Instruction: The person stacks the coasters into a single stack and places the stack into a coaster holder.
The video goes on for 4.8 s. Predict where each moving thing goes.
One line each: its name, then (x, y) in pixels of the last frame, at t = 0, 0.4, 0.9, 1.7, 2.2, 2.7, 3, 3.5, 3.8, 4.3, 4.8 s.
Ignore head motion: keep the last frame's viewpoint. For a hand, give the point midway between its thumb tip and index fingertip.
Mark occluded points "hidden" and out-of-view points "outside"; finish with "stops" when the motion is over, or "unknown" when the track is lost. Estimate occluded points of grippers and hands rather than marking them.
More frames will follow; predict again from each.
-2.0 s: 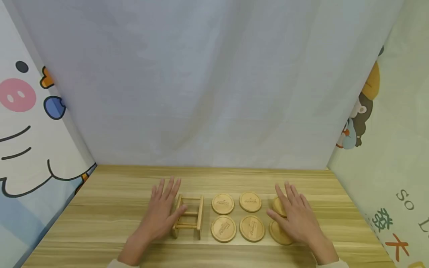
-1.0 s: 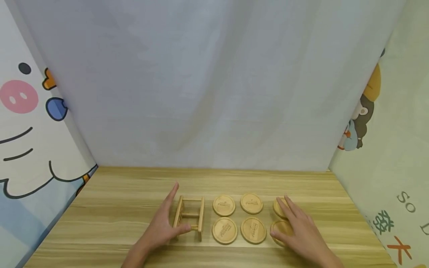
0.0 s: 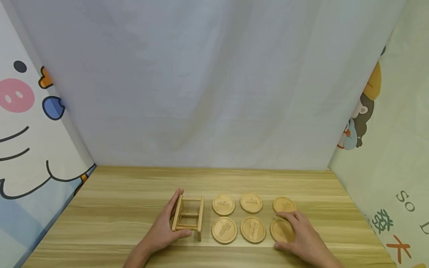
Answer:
round wooden coaster: (283, 232) (283, 231) (283, 232) (282, 231) (280, 230) (275, 227) (271, 226) (264, 227) (260, 227) (255, 227) (254, 228)
right hand: (268, 224) (268, 226) (268, 227) (268, 227) (266, 223) (262, 221) (258, 220) (250, 221) (247, 220) (243, 221) (241, 221)

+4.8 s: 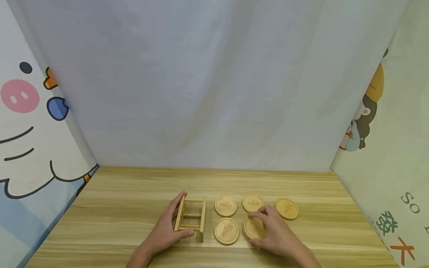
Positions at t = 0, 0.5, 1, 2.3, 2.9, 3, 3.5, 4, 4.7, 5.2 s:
right hand: (244, 222) (243, 224) (243, 224) (233, 221) (225, 223) (224, 223) (219, 226) stops

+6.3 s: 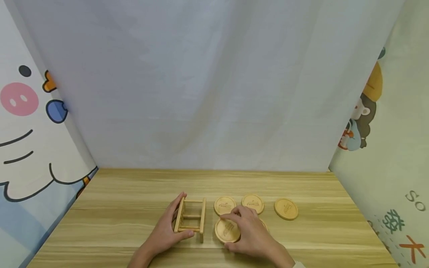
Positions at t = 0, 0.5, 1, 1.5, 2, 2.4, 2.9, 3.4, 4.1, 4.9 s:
round wooden coaster: (228, 231) (232, 230) (240, 229) (248, 228) (255, 227) stops
right hand: (219, 225) (223, 225) (230, 224) (238, 222) (244, 221) (247, 222) (246, 223) (246, 223) (246, 225) (251, 215)

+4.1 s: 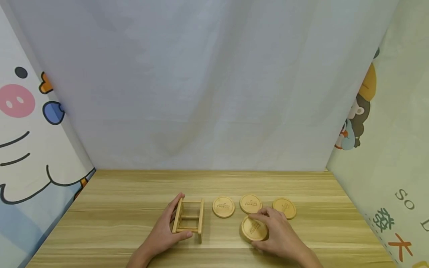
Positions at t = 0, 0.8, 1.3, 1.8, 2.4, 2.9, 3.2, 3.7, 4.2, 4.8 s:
right hand: (245, 224) (249, 215) (256, 204) (262, 201) (268, 200) (270, 200) (271, 201) stops

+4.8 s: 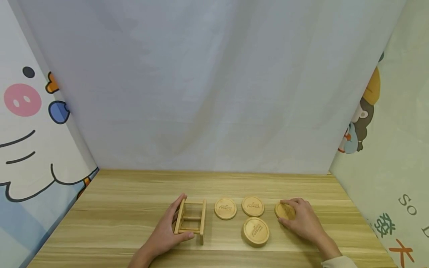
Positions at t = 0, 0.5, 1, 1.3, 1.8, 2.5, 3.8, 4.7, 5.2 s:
round wooden coaster: (286, 211) (287, 211) (285, 211) (284, 212) (282, 214) (276, 218) (261, 227) (257, 229) (256, 230)
right hand: (273, 207) (273, 207) (272, 207) (272, 207) (269, 209) (263, 212) (248, 222) (244, 224) (244, 224)

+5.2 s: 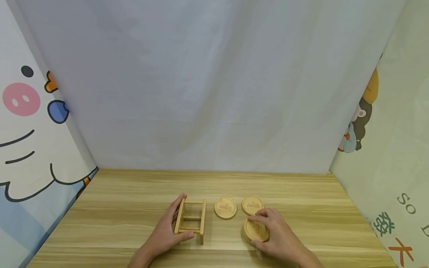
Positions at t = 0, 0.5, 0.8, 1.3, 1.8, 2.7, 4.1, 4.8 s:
right hand: (245, 224) (245, 223) (244, 220) (245, 208) (248, 197) (247, 192) (240, 198) (241, 201)

